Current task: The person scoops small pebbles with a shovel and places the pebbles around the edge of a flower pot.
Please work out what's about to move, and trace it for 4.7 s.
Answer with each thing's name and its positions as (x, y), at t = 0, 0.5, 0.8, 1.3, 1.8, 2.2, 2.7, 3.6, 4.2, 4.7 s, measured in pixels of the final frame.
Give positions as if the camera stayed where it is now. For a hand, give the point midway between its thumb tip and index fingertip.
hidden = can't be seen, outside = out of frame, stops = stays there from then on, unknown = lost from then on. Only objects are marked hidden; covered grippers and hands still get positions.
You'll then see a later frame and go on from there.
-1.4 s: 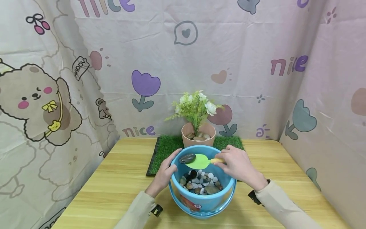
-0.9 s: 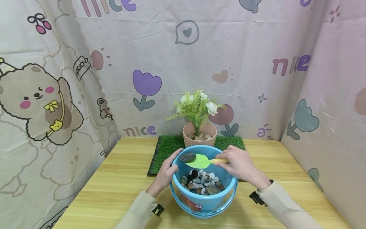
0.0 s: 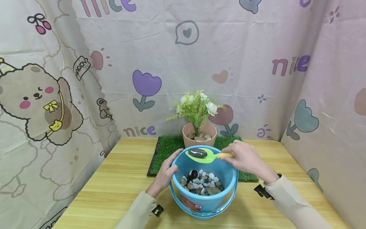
green shovel with yellow handle: (210, 156) (211, 144) (211, 138) (209, 136) (204, 136) (203, 136) (204, 134) (207, 130) (207, 136) (207, 149)
long dark gray pebble: (198, 153) (200, 139) (200, 133) (199, 133) (193, 137) (192, 139) hidden hidden hidden hidden
right hand: (218, 158) (218, 146) (217, 141) (214, 139) (210, 139) (209, 137) (210, 134) (213, 134) (214, 144) (215, 156)

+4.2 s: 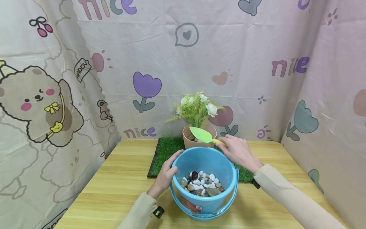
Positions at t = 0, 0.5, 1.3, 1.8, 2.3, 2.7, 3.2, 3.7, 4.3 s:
green shovel with yellow handle: (207, 137) (208, 150) (209, 166) (211, 176) (210, 174) (207, 169) (205, 167) stops
glossy dark red-brown pebble: (195, 175) (195, 175) (195, 175) (195, 175) (195, 174) (192, 171) (187, 167) (186, 164) (185, 163)
right hand: (214, 145) (215, 157) (218, 171) (220, 176) (216, 174) (213, 171) (211, 169) stops

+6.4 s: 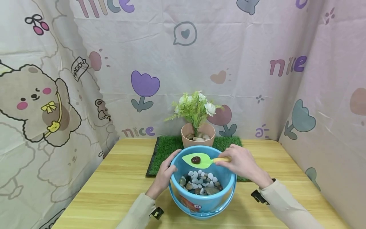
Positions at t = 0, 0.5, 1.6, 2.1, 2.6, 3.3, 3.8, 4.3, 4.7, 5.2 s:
green shovel with yellow handle: (206, 161) (209, 150) (207, 137) (210, 136) (210, 135) (209, 137) (210, 142) (208, 151) (208, 158) (207, 174)
glossy dark red-brown pebble: (196, 160) (199, 148) (199, 135) (204, 133) hidden hidden hidden hidden hidden hidden
right hand: (214, 163) (217, 153) (211, 141) (213, 140) (214, 139) (215, 142) (217, 147) (217, 155) (217, 162) (215, 174)

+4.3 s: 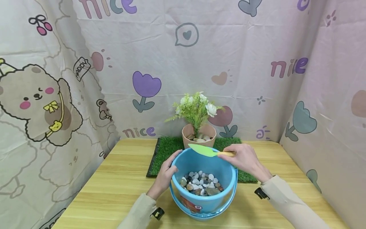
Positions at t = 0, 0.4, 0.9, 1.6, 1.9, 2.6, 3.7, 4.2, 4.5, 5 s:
green shovel with yellow handle: (209, 152) (209, 159) (208, 175) (208, 179) (205, 176) (204, 179) (202, 178) (201, 177) (199, 175) (199, 173)
mottled pinkish-orange pebble: (189, 186) (189, 186) (189, 186) (189, 186) (186, 187) (187, 186) (188, 184) (188, 177) (186, 172) (190, 172)
right hand: (218, 156) (218, 163) (216, 174) (216, 177) (214, 174) (212, 177) (209, 175) (209, 175) (206, 174) (207, 172)

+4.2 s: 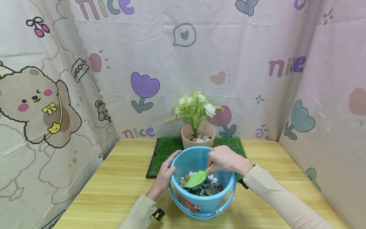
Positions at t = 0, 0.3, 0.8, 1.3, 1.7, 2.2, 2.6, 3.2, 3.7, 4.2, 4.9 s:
green shovel with yellow handle: (200, 177) (198, 175) (198, 173) (200, 164) (203, 159) (204, 158) (206, 157) (208, 150) (208, 139) (212, 135) (212, 136)
olive-tan pebble: (182, 182) (182, 179) (184, 176) (185, 166) (185, 159) (187, 157) (189, 157) (191, 149) (193, 137) (199, 132) hidden
mottled pinkish-orange pebble: (187, 177) (185, 172) (189, 172) (193, 173) (196, 174) stops
right hand: (208, 174) (205, 174) (206, 171) (207, 164) (210, 160) (213, 159) (215, 158) (217, 152) (215, 141) (217, 138) (219, 140)

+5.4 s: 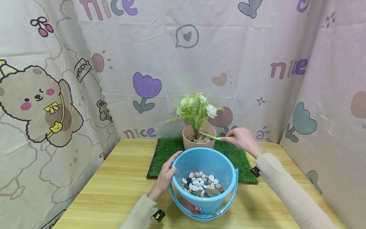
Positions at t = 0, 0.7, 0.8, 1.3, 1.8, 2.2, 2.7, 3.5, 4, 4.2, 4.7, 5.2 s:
green shovel with yellow handle: (214, 137) (211, 149) (211, 151) (209, 161) (208, 168) (211, 174) (209, 172) (206, 163) (204, 165) stops
mottled pinkish-orange pebble: (197, 175) (197, 175) (197, 175) (197, 175) (197, 175) (197, 175) (196, 172) (189, 161) (186, 163) stops
right hand: (220, 142) (219, 153) (219, 155) (218, 164) (215, 169) (219, 172) (215, 172) (214, 165) (212, 166) stops

